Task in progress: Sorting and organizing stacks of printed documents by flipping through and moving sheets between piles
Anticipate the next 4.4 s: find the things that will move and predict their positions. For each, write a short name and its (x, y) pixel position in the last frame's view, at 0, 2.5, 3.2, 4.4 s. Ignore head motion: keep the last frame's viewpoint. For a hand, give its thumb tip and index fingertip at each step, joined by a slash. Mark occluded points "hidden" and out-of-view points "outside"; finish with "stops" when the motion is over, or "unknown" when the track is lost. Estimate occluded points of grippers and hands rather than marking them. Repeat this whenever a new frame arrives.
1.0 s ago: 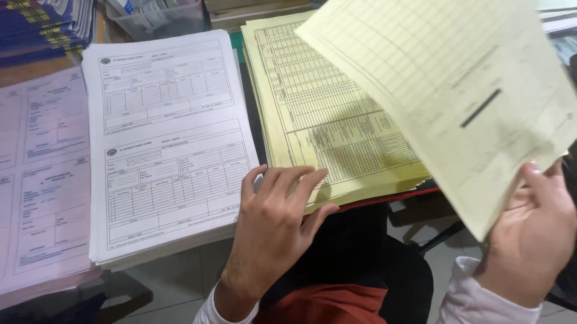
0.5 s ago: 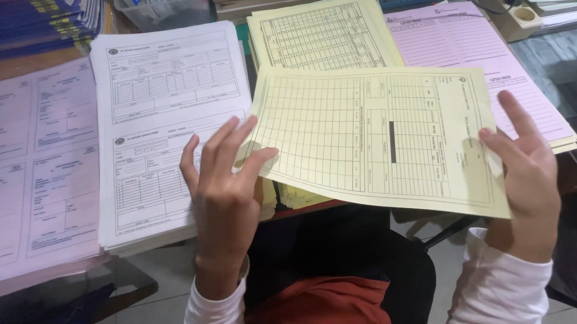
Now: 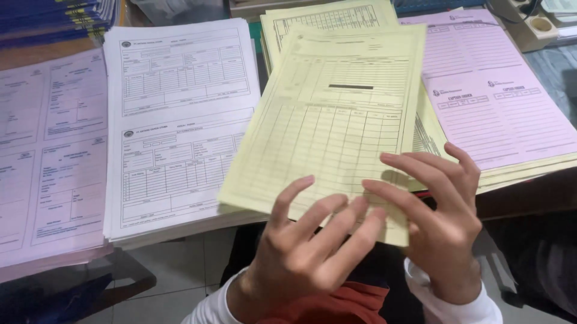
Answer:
yellow grid form with black bar: (335, 126) (354, 96) (356, 104) (356, 104)
pink Captain Order sheet: (475, 83) (475, 83) (475, 83) (352, 120)
left hand: (370, 215)/(378, 212) (342, 61)/(337, 36) (344, 218)/(347, 172) (299, 142)/(302, 149)
right hand: (375, 194)/(367, 184) (386, 182)/(400, 161) (464, 153)/(474, 136) (418, 188)/(392, 188)

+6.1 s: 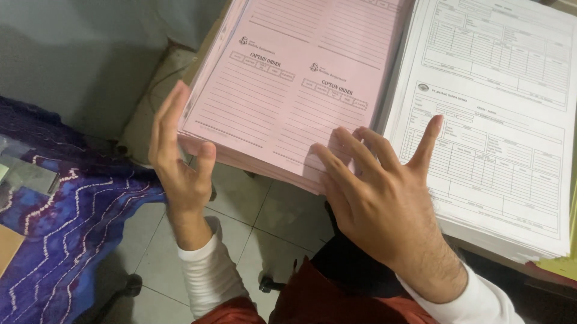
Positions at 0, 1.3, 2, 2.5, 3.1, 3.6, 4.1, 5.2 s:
pink Captain Order sheet: (305, 54) (253, 43) stops
white two-part form sheet: outside outside outside outside outside outside outside (530, 115)
left hand: (208, 143)/(185, 97) (511, 268)/(508, 243) (554, 273)/(559, 261) (549, 275)/(561, 260) (554, 283)/(574, 266) (489, 215)/(517, 209) (538, 259)/(544, 263) (439, 225)/(445, 169)
right hand: (320, 183)/(316, 148) outside outside unknown

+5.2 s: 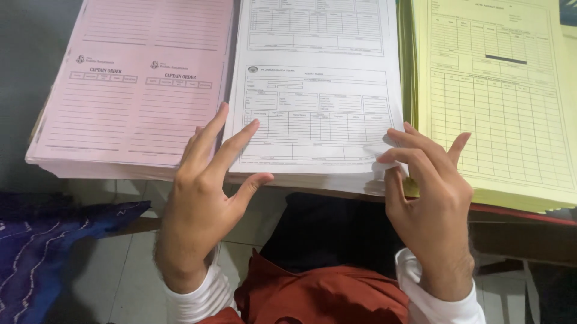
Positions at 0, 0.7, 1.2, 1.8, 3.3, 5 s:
yellow form with flower logo: (571, 86) (571, 86) (571, 86) (571, 86) outside hidden
left hand: (274, 177)/(258, 126) (287, 182)/(276, 134) (461, 234)/(480, 188) (480, 208)/(473, 179) (477, 200)/(472, 173) (475, 197)/(466, 171)
right hand: (399, 164)/(384, 169) (386, 183)/(401, 171) unknown

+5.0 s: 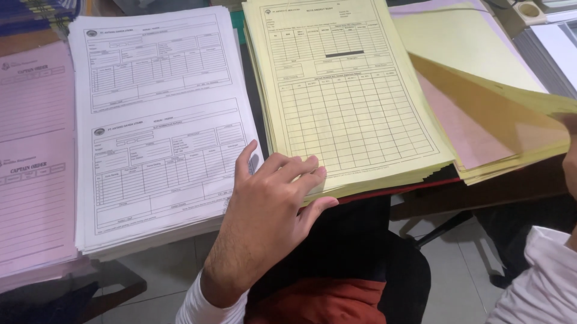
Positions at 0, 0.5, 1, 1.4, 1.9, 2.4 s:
yellow grid form with black bar: (343, 86) (317, 96) (340, 99) (341, 100) (368, 174) (368, 174)
yellow form with flower logo: hidden hidden (524, 132) (477, 121) (413, 120) (294, 118)
left hand: (335, 203)/(323, 180) (354, 199)/(326, 182) (325, 176)/(358, 146) (363, 175)/(363, 119) (340, 231)/(311, 160) (358, 208)/(352, 194)

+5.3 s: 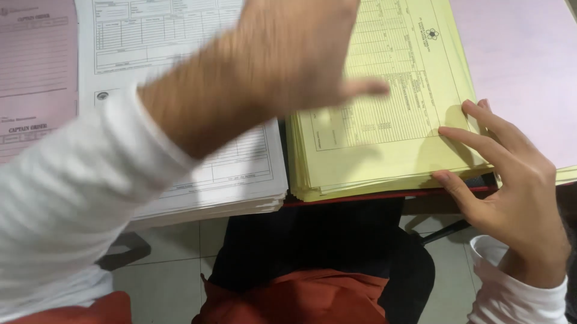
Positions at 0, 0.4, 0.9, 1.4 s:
left hand: (391, 97)/(349, 17) (338, 207)/(335, 112) (345, 212)/(348, 124) (344, 255)/(376, 171)
right hand: (434, 170)/(446, 132) (437, 181)/(443, 140) (436, 184)/(442, 138) (501, 162)/(515, 124)

